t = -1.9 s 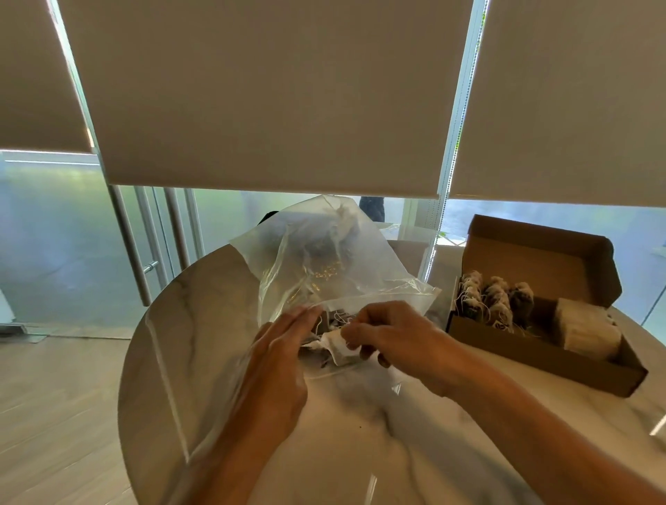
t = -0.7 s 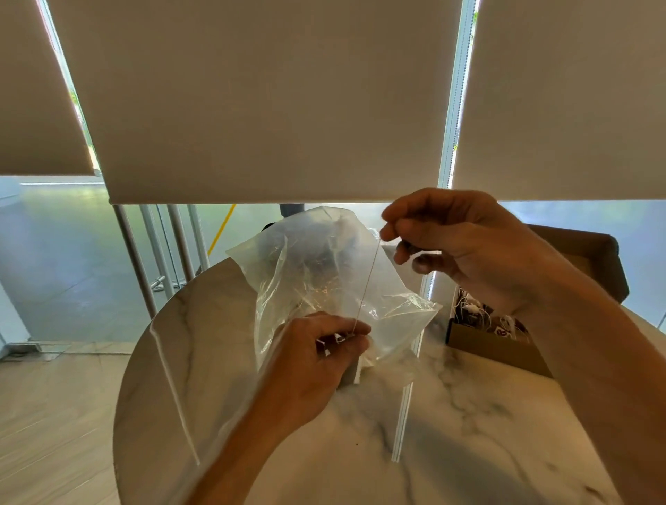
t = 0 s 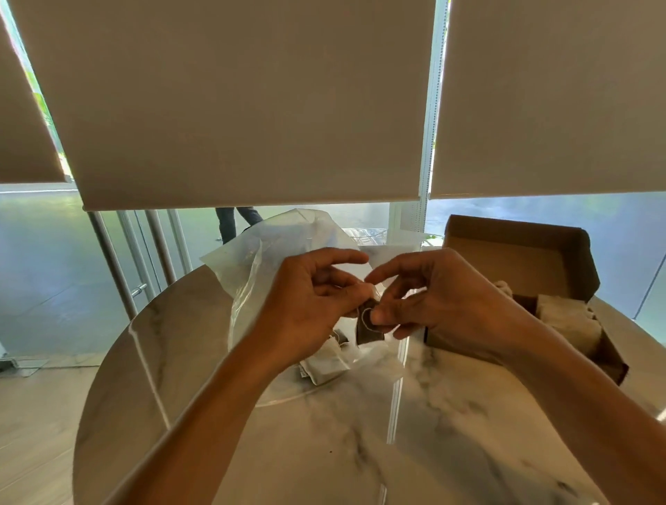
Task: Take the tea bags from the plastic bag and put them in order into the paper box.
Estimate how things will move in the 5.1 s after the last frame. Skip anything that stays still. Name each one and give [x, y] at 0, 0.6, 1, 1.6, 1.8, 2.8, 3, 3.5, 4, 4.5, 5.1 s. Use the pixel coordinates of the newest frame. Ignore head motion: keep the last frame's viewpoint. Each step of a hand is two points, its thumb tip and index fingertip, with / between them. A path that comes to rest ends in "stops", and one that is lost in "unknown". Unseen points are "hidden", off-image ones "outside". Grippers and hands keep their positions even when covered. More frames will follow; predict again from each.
dark tea bag with string: [368, 323] [505, 262] [506, 300] [503, 306] [502, 302] [499, 306] stops
flat white tea bag: [325, 361] [325, 361] [325, 361] [325, 361] [325, 361] [325, 361] [325, 361] [319, 364] [347, 298] [345, 295] [321, 284]
left hand: [371, 288]/[373, 257] [333, 340]/[357, 342] [315, 329]/[341, 317] [317, 333]/[342, 323] [319, 333]/[342, 324] [252, 395]/[282, 367] [255, 384]/[273, 323] [256, 379]/[262, 307] [268, 340]/[286, 334] [330, 270]/[334, 285] [297, 267]/[308, 270]
right hand: [369, 313]/[361, 282] [504, 256]/[509, 247] [501, 301]/[499, 286] [500, 304]/[500, 291] [503, 319]/[489, 282] [395, 327]/[391, 305] [332, 366]/[326, 355] [312, 376]/[302, 371] [353, 317]/[335, 301] [343, 332]/[359, 276] [366, 354]/[364, 359]

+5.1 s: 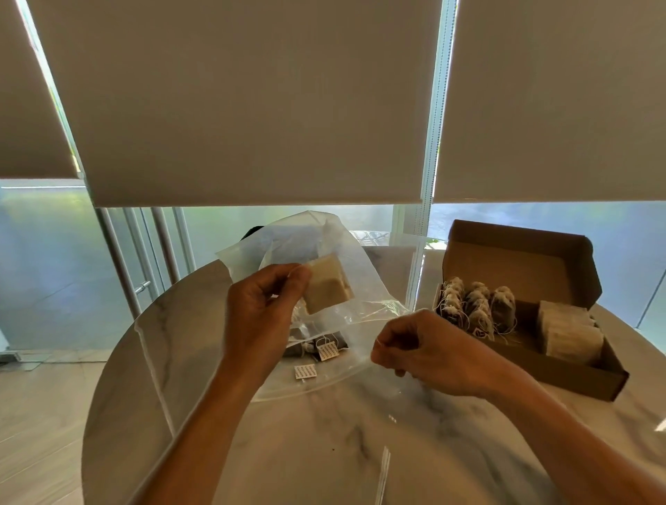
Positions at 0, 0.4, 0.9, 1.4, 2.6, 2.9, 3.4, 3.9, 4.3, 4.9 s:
flat white tea bag: [326, 284] [323, 302] [387, 324] [560, 315] [557, 340] [554, 337] [553, 338] [552, 345] [551, 355] [551, 355]
left hand: [304, 267]/[315, 271] [311, 282]/[317, 286] [387, 295]/[394, 299] [468, 325]/[466, 307] [380, 339]/[384, 315] [333, 349]/[338, 347] [283, 363]/[314, 357] [268, 387]/[297, 358] [271, 379]/[276, 309] [272, 376]/[270, 298]
right hand: [369, 354]/[367, 359] [412, 303]/[409, 285] [392, 310]/[390, 297] [576, 315]/[573, 304] [547, 356]/[544, 327] [548, 354]/[538, 312] [547, 356]/[539, 318] [399, 356]/[393, 335] [290, 367]/[293, 367] [307, 307]/[315, 308]

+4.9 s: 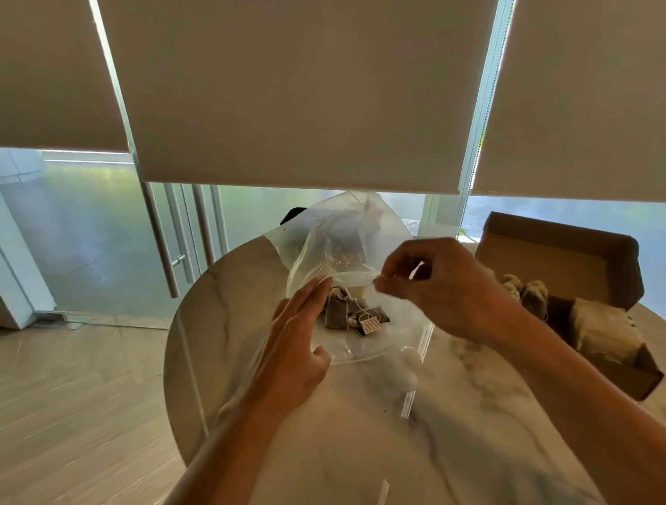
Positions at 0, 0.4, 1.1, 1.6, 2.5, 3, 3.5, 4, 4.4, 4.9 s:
flat white tea bag: hidden [366, 320] [414, 337] [416, 321] [573, 296] [609, 319] [601, 330] [606, 337] [606, 341] [625, 339]
left hand: [324, 343]/[328, 271] [326, 347]/[330, 273] [402, 342]/[400, 300] [424, 321]/[412, 304] [528, 298]/[528, 288] [492, 317]/[495, 309] [493, 321]/[494, 308] [507, 313]/[487, 314] [513, 319]/[487, 317] [612, 346]/[591, 330]
right hand: [370, 280]/[378, 281] [386, 223]/[396, 225] [426, 206]/[430, 203] [509, 186]/[509, 185] [563, 292]/[579, 291] [610, 322]/[621, 321] [599, 349]/[613, 341] [590, 355]/[604, 323] [596, 355]/[592, 303] [620, 372]/[612, 309]

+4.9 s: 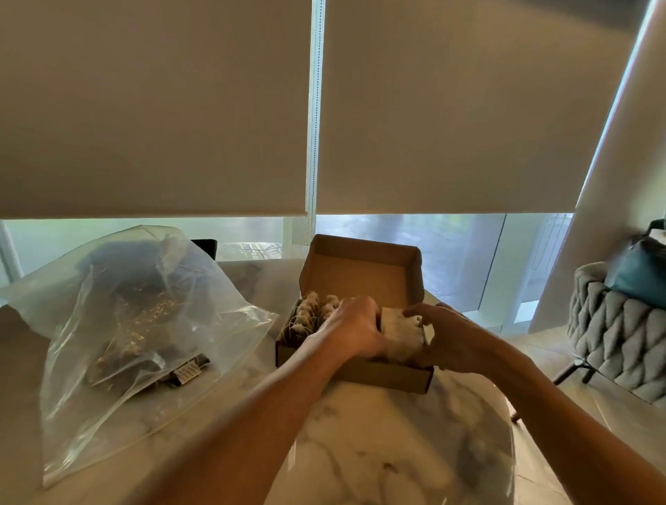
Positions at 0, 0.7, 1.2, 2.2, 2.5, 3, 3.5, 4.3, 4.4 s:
clear plastic bag: [130, 331] [130, 331] [130, 331] [143, 330] [150, 337] [154, 341] [167, 321] [136, 342] [132, 344]
flat white tea bag: [402, 338] [400, 338] [398, 335] [387, 344] stops
left hand: [396, 346]/[385, 333] [385, 347]/[381, 334] [385, 347]/[379, 330] [20, 444]/[66, 422] outside/[37, 397] outside/[36, 372] [3, 459]/[52, 369] [9, 446]/[24, 360] [9, 448]/[25, 360]
right hand: [406, 365]/[400, 311] [394, 341]/[397, 326] [400, 349]/[398, 320] [187, 322]/[183, 319] [181, 269]/[193, 268] [114, 282]/[141, 267] [119, 223]/[109, 226] [48, 228]/[56, 206] [60, 314]/[69, 304]

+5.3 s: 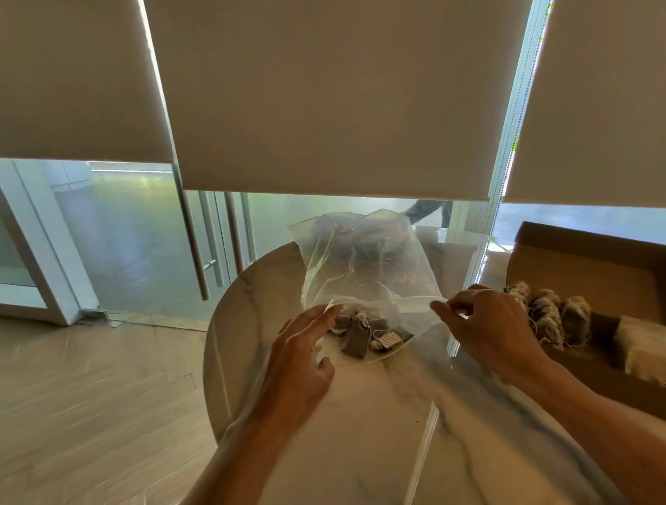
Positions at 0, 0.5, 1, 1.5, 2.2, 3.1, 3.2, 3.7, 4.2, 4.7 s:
clear plastic bag: [366, 283] [356, 278] [357, 281] [368, 279] [393, 282] stops
dark tea bag with string and tag: hidden hidden hidden hidden hidden [397, 327] [407, 327] [453, 330] [586, 281] [589, 322]
dark tea bag with white top: [357, 338] [357, 338] [357, 338] [357, 338] [357, 338] [357, 338] [357, 338] [357, 338] [436, 399] [476, 356]
left hand: [326, 355]/[344, 298] [354, 364]/[353, 297] [351, 362]/[347, 295] [346, 360]/[346, 293] [408, 340]/[393, 312] [397, 298]/[394, 282] [407, 293]/[402, 274] [431, 290]/[433, 282] [456, 403]/[458, 390] [492, 346]/[478, 341]
right hand: [435, 304]/[439, 303] [365, 323]/[370, 327] [356, 327]/[361, 326] [368, 326]/[366, 327] [422, 273]/[417, 280] [500, 245]/[492, 248] [478, 272]/[471, 274] [448, 304]/[447, 301] [603, 272]/[598, 250] [594, 312]/[585, 302]

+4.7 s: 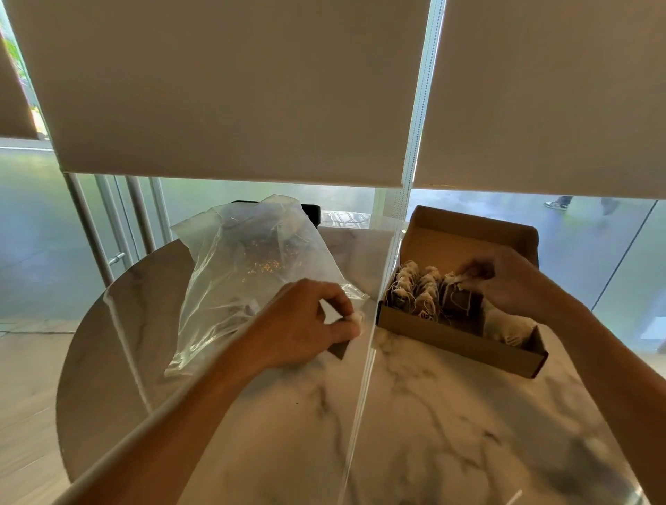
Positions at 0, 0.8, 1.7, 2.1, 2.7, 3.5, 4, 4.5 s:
dark tea bag with white top: [344, 335] [351, 284] [367, 298] [455, 273] [449, 295] [449, 290] stops
left hand: [363, 324]/[352, 321] [365, 264]/[352, 243] [375, 290]/[375, 260] [318, 320]/[321, 317] [307, 302]/[324, 309] [308, 305]/[322, 311] [238, 363]/[256, 358] [220, 369]/[242, 365]
right hand: [460, 286]/[452, 277] [330, 345]/[327, 336] [375, 281]/[369, 277] [467, 265]/[460, 256] [450, 298]/[449, 281] [444, 311]/[444, 268] stops

